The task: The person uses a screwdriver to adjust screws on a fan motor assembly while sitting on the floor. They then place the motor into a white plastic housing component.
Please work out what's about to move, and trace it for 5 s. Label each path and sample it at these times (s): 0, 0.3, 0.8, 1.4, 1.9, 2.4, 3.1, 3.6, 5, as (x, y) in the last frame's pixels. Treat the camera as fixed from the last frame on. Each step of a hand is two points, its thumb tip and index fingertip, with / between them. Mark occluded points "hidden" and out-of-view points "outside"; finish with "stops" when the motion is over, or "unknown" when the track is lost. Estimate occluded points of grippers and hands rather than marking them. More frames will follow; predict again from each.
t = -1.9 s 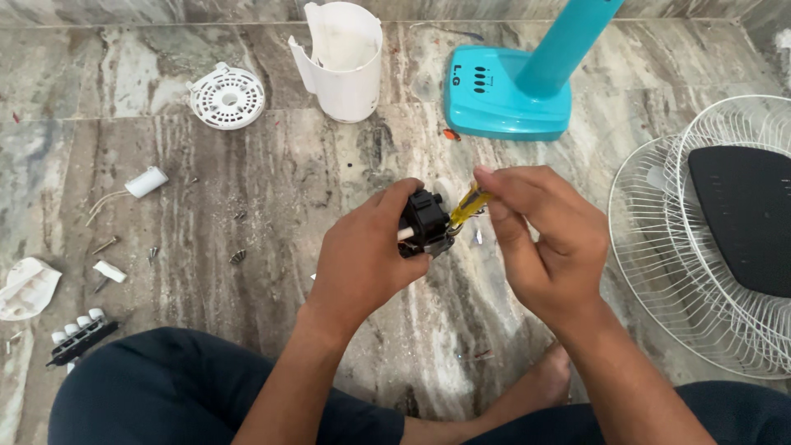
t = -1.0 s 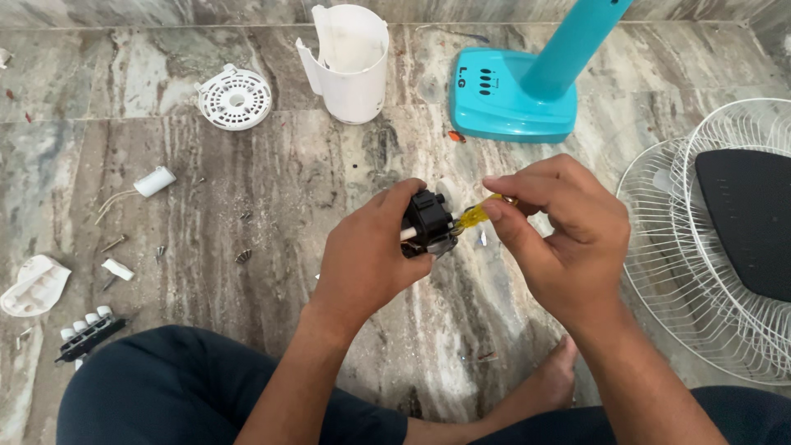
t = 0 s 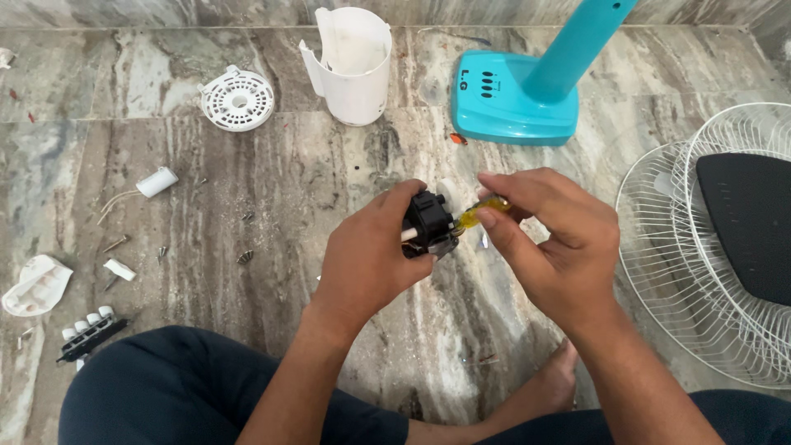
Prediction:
right hand: (485, 214)/(487, 178) (501, 207)/(493, 173) (504, 212)/(496, 179) (497, 207)/(493, 160) (490, 206)/(491, 164) (492, 206)/(493, 170) (487, 208)/(495, 174) (492, 208)/(500, 180) (496, 202)/(491, 168)

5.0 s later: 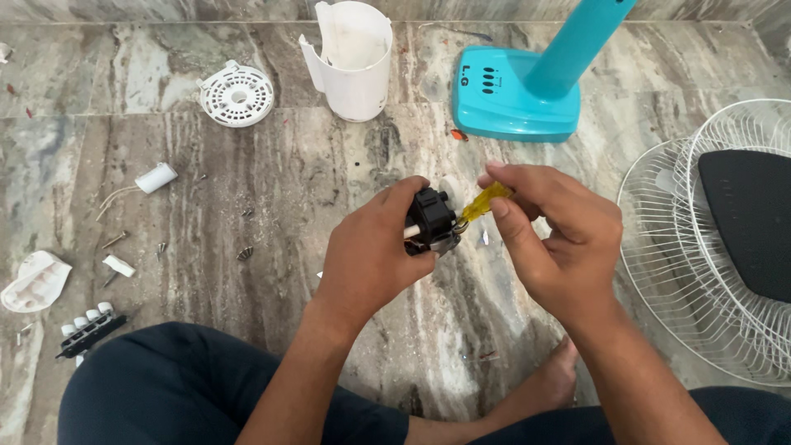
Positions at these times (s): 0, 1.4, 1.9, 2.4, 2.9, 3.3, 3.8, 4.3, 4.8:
right hand: (497, 201)/(493, 167) (493, 203)/(482, 177) (480, 214)/(484, 182) (493, 211)/(478, 186) (482, 202)/(480, 177) (484, 209)/(487, 155) (479, 204)/(486, 167) (474, 199)/(483, 146) (479, 208)/(473, 175)

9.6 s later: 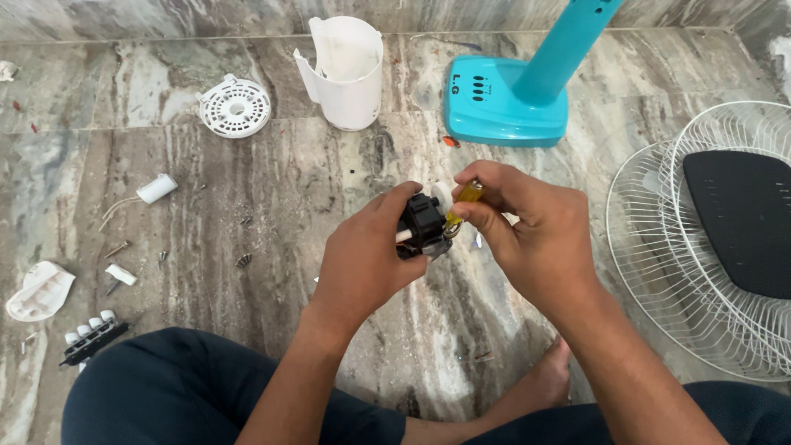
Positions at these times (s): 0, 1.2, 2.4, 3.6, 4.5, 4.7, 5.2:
yellow-handled screwdriver: (462, 204) (516, 185) (472, 233) (520, 198) (489, 200) (492, 203) (493, 206)
left hand: (420, 257)/(415, 187) (417, 266)/(421, 203) (439, 239)/(413, 198) (416, 221)/(415, 181) (428, 226)/(435, 187) (430, 227)/(437, 184) (436, 233)/(437, 187)
right hand: (455, 209)/(464, 176) (539, 173)/(549, 158) (430, 242)/(454, 210) (512, 180)/(532, 163) (490, 201)/(505, 178) (491, 203)/(508, 181) (495, 208)/(507, 186)

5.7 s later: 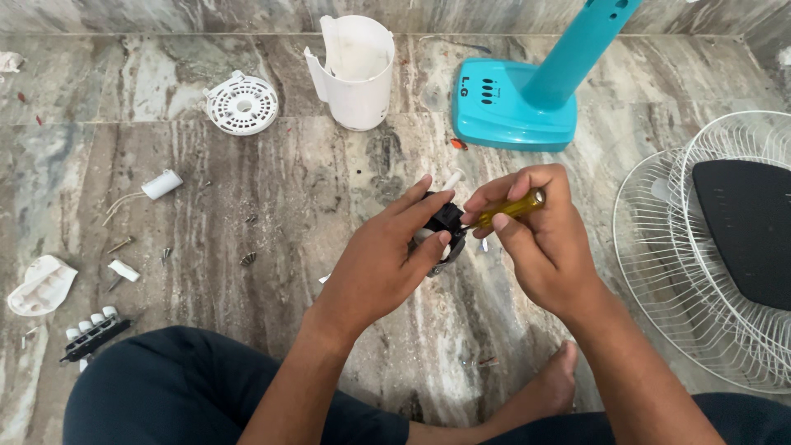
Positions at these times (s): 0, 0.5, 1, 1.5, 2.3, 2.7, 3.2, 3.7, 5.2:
fan motor with black gearbox: (440, 232) (438, 233) (438, 231) (442, 229) (425, 238) (426, 240) (425, 238) (429, 238) (400, 226)
yellow-handled screwdriver: (502, 213) (501, 213) (496, 199) (498, 191) (482, 203) (483, 205) (479, 205) (477, 205) (471, 205)
left hand: (447, 240)/(450, 193) (445, 238)/(450, 189) (440, 233)/(442, 189) (440, 227)/(445, 187) (438, 270)/(429, 202) (440, 273)/(431, 202) (435, 270)/(428, 202) (442, 268)/(434, 201) (412, 245)/(392, 185)
right hand: (500, 217)/(515, 197) (502, 218)/(514, 198) (484, 206)/(501, 184) (483, 193)/(506, 172) (460, 216)/(485, 186) (452, 216)/(492, 186) (488, 212)/(475, 179) (477, 205)/(473, 180) (478, 206)/(479, 177)

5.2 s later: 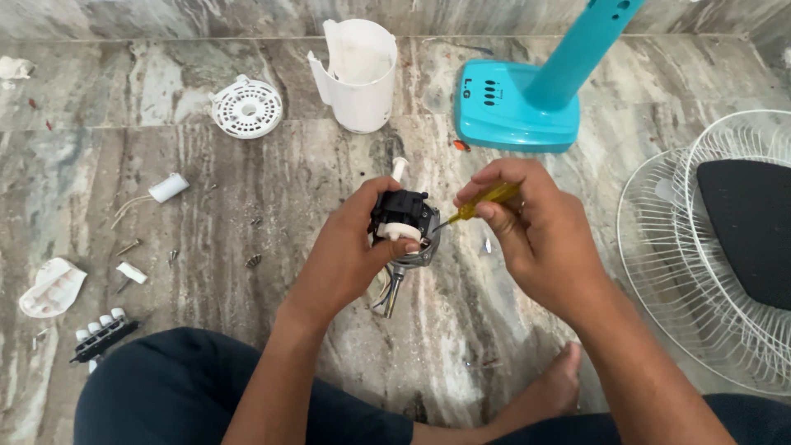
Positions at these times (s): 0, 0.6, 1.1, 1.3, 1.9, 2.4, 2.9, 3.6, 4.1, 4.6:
fan motor with black gearbox: (405, 227) (412, 232) (419, 235) (423, 237) (423, 236) (429, 234) (430, 234) (420, 228) (416, 237) (419, 251)
yellow-handled screwdriver: (476, 206) (471, 213) (465, 214) (464, 214) (466, 213) (471, 214) (470, 209) (508, 194) (475, 251) (470, 238)
left hand: (417, 247)/(398, 187) (429, 256)/(410, 194) (435, 260)/(419, 198) (438, 264)/(423, 201) (440, 262)/(423, 197) (447, 257)/(427, 195) (447, 257)/(426, 193) (439, 245)/(406, 194) (439, 236)/(397, 195) (432, 238)/(398, 214)
right hand: (482, 208)/(484, 179) (468, 218)/(475, 189) (468, 226)/(455, 166) (467, 225)/(457, 178) (459, 223)/(462, 186) (452, 226)/(469, 197) (450, 219)/(470, 191) (505, 183)/(523, 169) (461, 231)/(462, 214) (455, 228)/(469, 212)

